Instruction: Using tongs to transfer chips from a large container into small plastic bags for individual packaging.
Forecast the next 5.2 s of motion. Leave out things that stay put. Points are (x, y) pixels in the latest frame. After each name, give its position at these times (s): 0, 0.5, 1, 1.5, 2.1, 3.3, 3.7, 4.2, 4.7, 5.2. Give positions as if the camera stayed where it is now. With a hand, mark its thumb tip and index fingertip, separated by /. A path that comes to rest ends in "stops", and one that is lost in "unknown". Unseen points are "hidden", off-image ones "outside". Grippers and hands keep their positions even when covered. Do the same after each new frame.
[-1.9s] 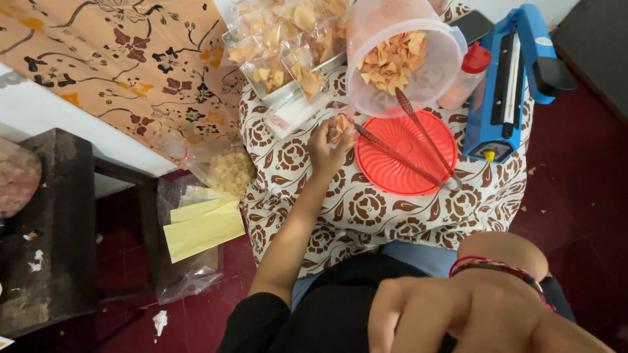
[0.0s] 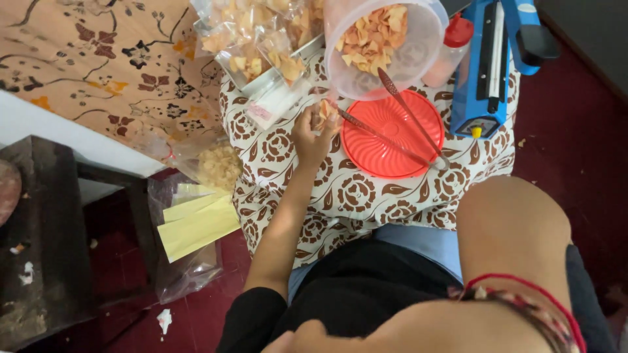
small clear bag of chips: (327, 113) (324, 114) (326, 116) (343, 111) (358, 114) (359, 138) (367, 142) (376, 158) (367, 142) (358, 144)
left hand: (335, 116)/(325, 114) (334, 117)/(324, 117) (333, 117)/(320, 113) (355, 119)/(348, 111) (373, 120)/(365, 114) (358, 120)/(356, 110) (352, 119)/(356, 110) (345, 130)/(360, 124) (361, 127)/(349, 102) (359, 123)/(362, 138)

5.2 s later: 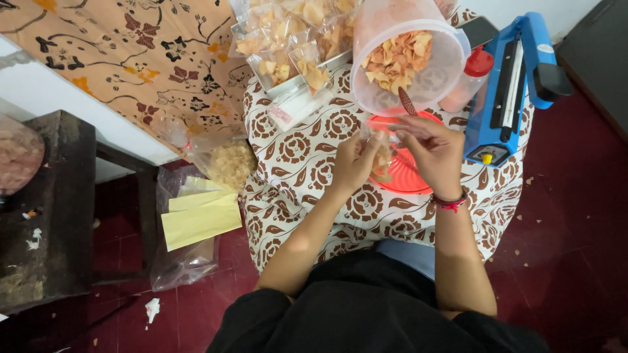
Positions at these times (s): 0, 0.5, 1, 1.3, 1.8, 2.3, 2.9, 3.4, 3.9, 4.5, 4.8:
small clear bag of chips: (381, 155) (371, 151) (376, 149) (378, 151) (390, 149) (448, 135) (469, 145) (440, 164) (430, 172) stops
left hand: (385, 135)/(385, 150) (375, 130)/(370, 147) (379, 131)/(376, 144) (380, 133)/(378, 144) (400, 129)/(394, 144) (457, 120)/(452, 123) (483, 139)/(474, 140) (449, 144)/(446, 140) (429, 146)/(431, 145) stops
right hand: (399, 130)/(401, 112) (408, 140)/(410, 123) (382, 243)/(379, 244) (383, 252)/(382, 254) (403, 248)/(405, 251) (498, 181)/(485, 185) (496, 128)/(496, 127) (455, 143)/(457, 145) (443, 147)/(447, 149) (447, 150)/(451, 153) (447, 153)/(450, 154)

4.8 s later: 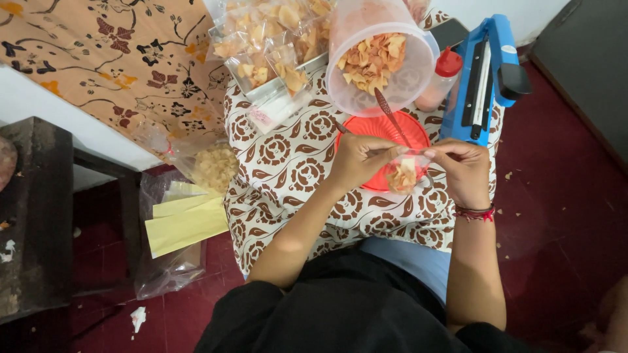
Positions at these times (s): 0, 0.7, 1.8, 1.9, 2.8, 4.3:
small clear bag of chips: (403, 174) (447, 150) (517, 83) stops
left hand: (402, 148)/(403, 148) (395, 109)/(410, 98) (476, 145)/(509, 107) (474, 146)/(507, 110) (484, 158)/(500, 117) (477, 156)/(500, 117)
right hand: (422, 152)/(426, 152) (454, 161)/(453, 146) (534, 72)/(534, 62) stops

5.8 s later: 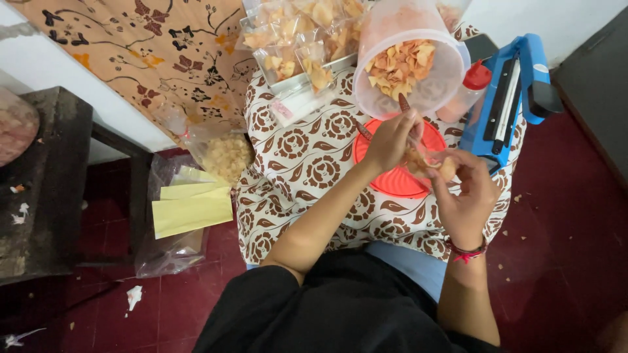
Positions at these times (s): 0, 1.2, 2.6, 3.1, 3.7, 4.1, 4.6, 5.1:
small clear bag of chips: (429, 163) (419, 163) (424, 145) (401, 139) (290, 42) outside (294, 11) hidden
left hand: (414, 111)/(419, 139) (398, 104)/(395, 136) (399, 131)/(395, 129) (412, 155)/(402, 139) (308, 44)/(289, 41) outside (308, 6)/outside (322, 87)/(306, 59)
right hand: (429, 166)/(448, 154) (428, 166)/(447, 154) (441, 157)/(462, 155) (406, 161)/(410, 166) (393, 164)/(396, 160) (418, 154)/(422, 148) (421, 153)/(426, 145) (408, 156)/(411, 150)

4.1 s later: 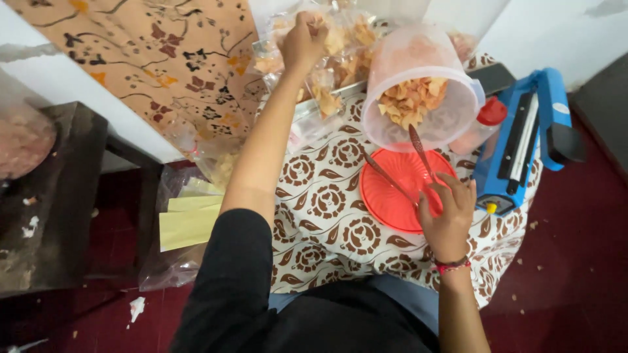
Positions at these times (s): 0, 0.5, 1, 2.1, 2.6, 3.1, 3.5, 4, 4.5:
small clear bag of chips: (316, 27) (304, 40) hidden hidden hidden hidden hidden hidden hidden
small clear bag of chips: (327, 100) (327, 100) (327, 100) (327, 100) (327, 100) (324, 100) (257, 29) (291, 28) (267, 63)
left hand: (323, 28)/(315, 25) (317, 36)/(292, 15) (329, 115)/(313, 89) (322, 136)/(324, 135) (321, 121)/(312, 114) (326, 114)/(318, 113) (257, 38)/(259, 52) (291, 23)/(279, 36) (317, 97)/(316, 98)
right hand: (424, 191)/(428, 186) (427, 189)/(432, 183) (413, 192)/(416, 187) (379, 202)/(379, 201) stops

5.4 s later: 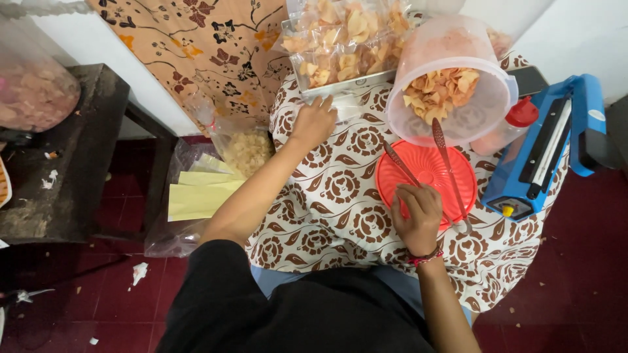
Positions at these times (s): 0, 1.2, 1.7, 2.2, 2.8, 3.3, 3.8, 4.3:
empty small clear plastic bag: hidden hidden (346, 115) (339, 115) (398, 175) (413, 190) stops
left hand: (331, 118)/(330, 116) (350, 115)/(347, 115) (351, 121)/(348, 124) (341, 112)/(346, 110) (394, 178)/(393, 180) (409, 206)/(416, 195) (403, 191)/(411, 179) (382, 169)/(387, 154)
right hand: (396, 194)/(395, 191) (396, 193)/(395, 192) (396, 193)/(395, 192) (395, 193)/(394, 192) (413, 193)/(415, 181) (414, 194)/(407, 183) (401, 204)/(406, 188) (415, 207)/(428, 183)

